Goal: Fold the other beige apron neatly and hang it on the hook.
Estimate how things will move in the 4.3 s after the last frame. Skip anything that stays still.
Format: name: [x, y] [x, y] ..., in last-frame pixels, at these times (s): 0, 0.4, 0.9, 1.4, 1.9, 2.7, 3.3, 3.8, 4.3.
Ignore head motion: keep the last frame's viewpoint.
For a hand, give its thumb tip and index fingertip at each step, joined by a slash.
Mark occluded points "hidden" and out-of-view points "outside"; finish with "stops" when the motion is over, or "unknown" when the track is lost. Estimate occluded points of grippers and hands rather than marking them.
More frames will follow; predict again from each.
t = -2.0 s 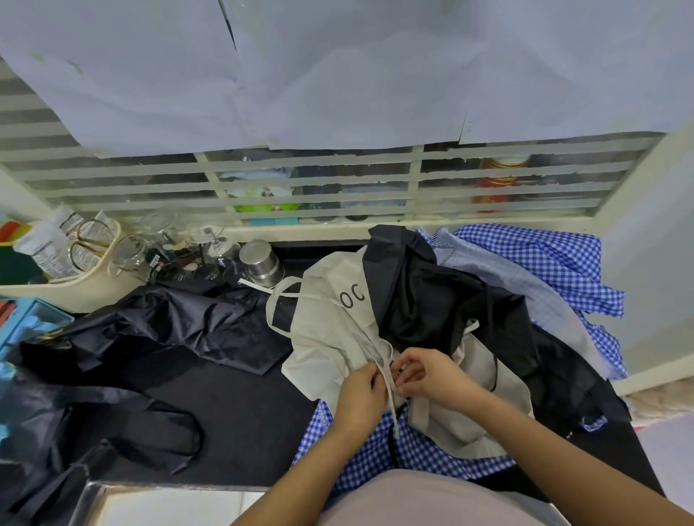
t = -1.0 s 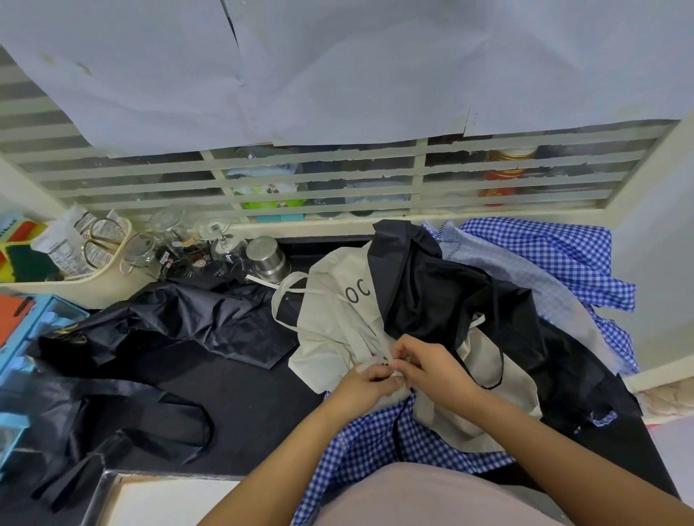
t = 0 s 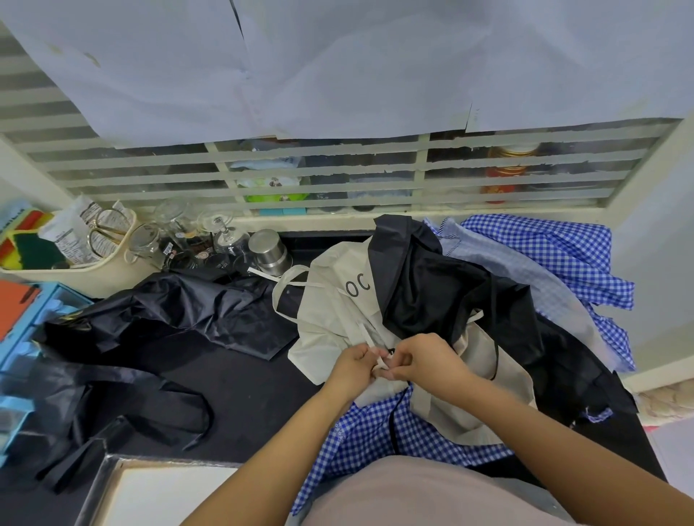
folded beige apron with straps: [382, 382] [379, 383] [381, 382] [383, 380] [381, 379] [383, 373] [380, 374] [398, 379] [391, 377]
left hand: [375, 348]/[389, 360] [388, 369]/[390, 359] [384, 374]/[383, 358] [391, 377]/[386, 376] [383, 374]/[382, 374] [382, 381]/[386, 382] [365, 376]/[358, 394] [392, 349]/[395, 373] [390, 353]/[393, 376]
right hand: [381, 375]/[393, 376] [385, 387]/[393, 380] [388, 372]/[398, 370] [390, 366]/[403, 377] [380, 351]/[388, 379] [422, 318]/[421, 328] [427, 336]/[433, 347] [401, 370]/[419, 377] [376, 334]/[374, 352]

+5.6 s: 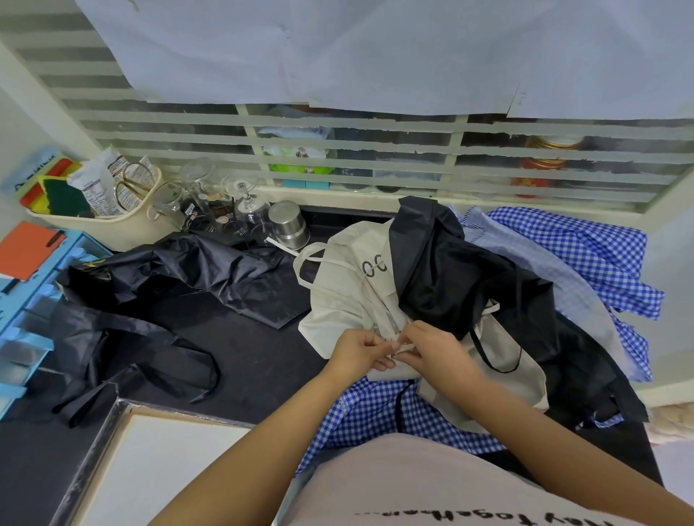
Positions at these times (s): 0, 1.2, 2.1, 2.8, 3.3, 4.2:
left hand: [398, 343]/[396, 355] [393, 367]/[392, 364] [392, 366]/[385, 369] [390, 371]/[380, 372] [387, 364]/[385, 379] [381, 373]/[380, 339]
right hand: [397, 350]/[399, 339] [407, 358]/[416, 361] [406, 355]/[401, 353] [424, 357]/[420, 356] [419, 359]/[414, 357] [408, 346]/[412, 342]

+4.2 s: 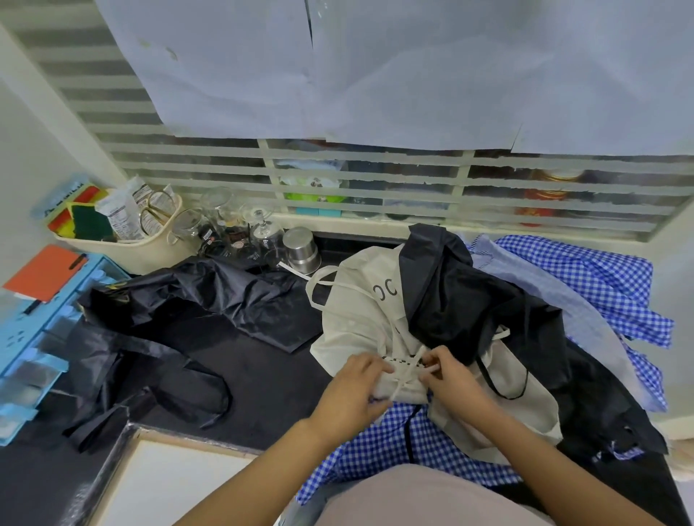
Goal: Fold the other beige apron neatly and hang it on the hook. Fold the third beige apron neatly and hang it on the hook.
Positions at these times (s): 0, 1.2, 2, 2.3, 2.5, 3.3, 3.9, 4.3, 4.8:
folded beige apron with straps: [401, 381] [265, 175] [235, 70] outside outside outside outside outside outside
left hand: [395, 399]/[393, 363] [220, 122]/[272, 133] outside outside outside outside outside outside outside
right hand: [420, 371]/[424, 367] [384, 162]/[391, 158] unknown

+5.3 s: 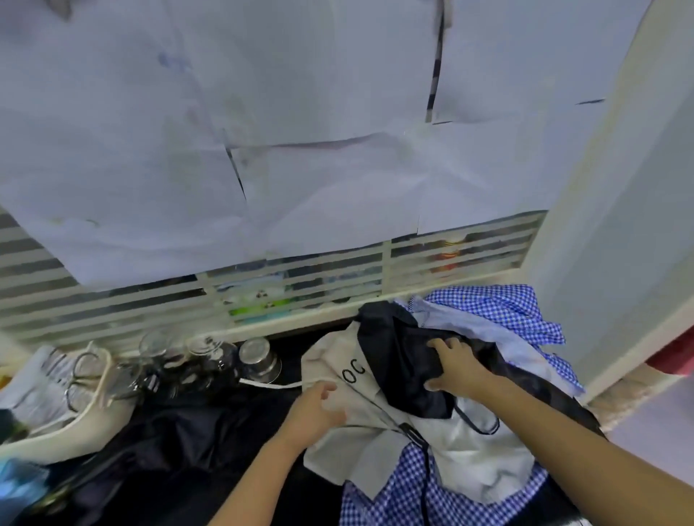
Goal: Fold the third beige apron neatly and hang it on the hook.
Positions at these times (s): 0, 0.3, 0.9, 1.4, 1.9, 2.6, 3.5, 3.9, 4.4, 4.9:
beige apron with utensil print: [390, 423] [390, 423] [392, 410] [365, 373] [430, 353] [435, 387] [402, 334] [399, 317] [364, 353] [385, 317]
black apron with blue logo: [455, 369] [455, 369] [459, 370] [558, 436] stops
left hand: [349, 416]/[336, 385] [349, 480]/[326, 418] [280, 400]/[288, 399] [312, 261]/[322, 260] [325, 240]/[307, 271] [423, 294]/[396, 280] [334, 252]/[323, 249] [323, 327]/[321, 325] [335, 259]/[319, 253] [342, 193]/[342, 197]
right hand: [423, 385]/[429, 340] [425, 449]/[418, 384] [461, 374]/[448, 366] [330, 393]/[352, 330] [426, 190]/[418, 219] [407, 264]/[430, 285] [454, 277]/[457, 267] [498, 324]/[494, 326] [457, 333]/[447, 315] [398, 341]/[416, 293]

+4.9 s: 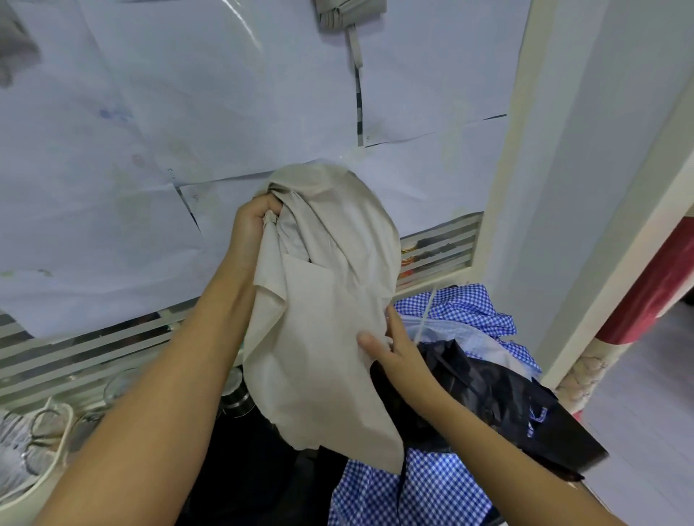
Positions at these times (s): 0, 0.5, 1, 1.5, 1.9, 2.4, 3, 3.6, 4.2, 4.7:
beige apron with utensil print: [325, 314] [345, 336] [352, 408] [346, 427] [344, 428] [363, 416] [366, 437] [362, 479] [393, 482] [387, 479]
left hand: [284, 213]/[278, 216] [338, 287]/[353, 298] [335, 470]/[347, 449] [309, 501]/[306, 493] outside outside outside outside [319, 460]/[313, 423] [233, 445]/[247, 445]
right hand: [351, 340]/[367, 296] [467, 206]/[465, 202] [281, 317]/[251, 300] [408, 425]/[441, 430] [424, 351]/[427, 348] [425, 316]/[424, 309] [430, 510]/outside outside/[498, 492] outside outside

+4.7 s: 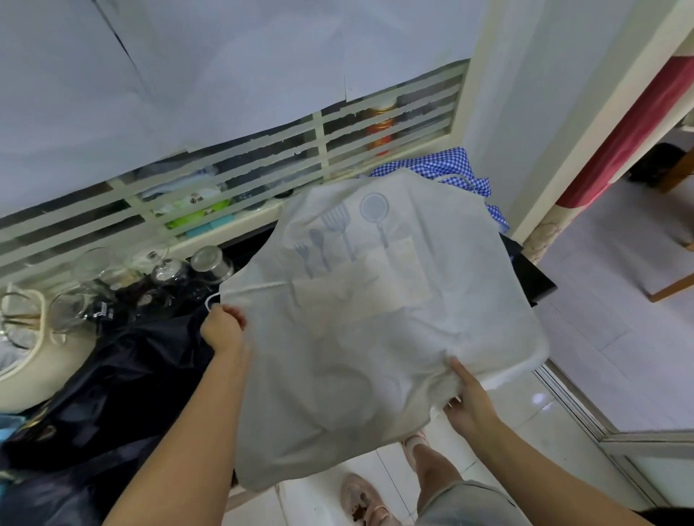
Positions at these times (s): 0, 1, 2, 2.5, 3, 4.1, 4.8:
beige apron with utensil print: [374, 320] [368, 336] [364, 322] [347, 269] [357, 250] [352, 307] [364, 311]
left hand: [226, 309]/[240, 306] [424, 453]/[374, 432] [207, 330]/[213, 330] [189, 230]/[194, 235] [332, 298]/[322, 279] [253, 419]/[276, 370] [288, 279]/[287, 261]
right hand: [445, 359]/[439, 363] [444, 400]/[452, 397] [516, 308]/[523, 296] [451, 191]/[457, 192] [391, 216]/[393, 212] [479, 334]/[459, 314] [394, 237]/[375, 223]

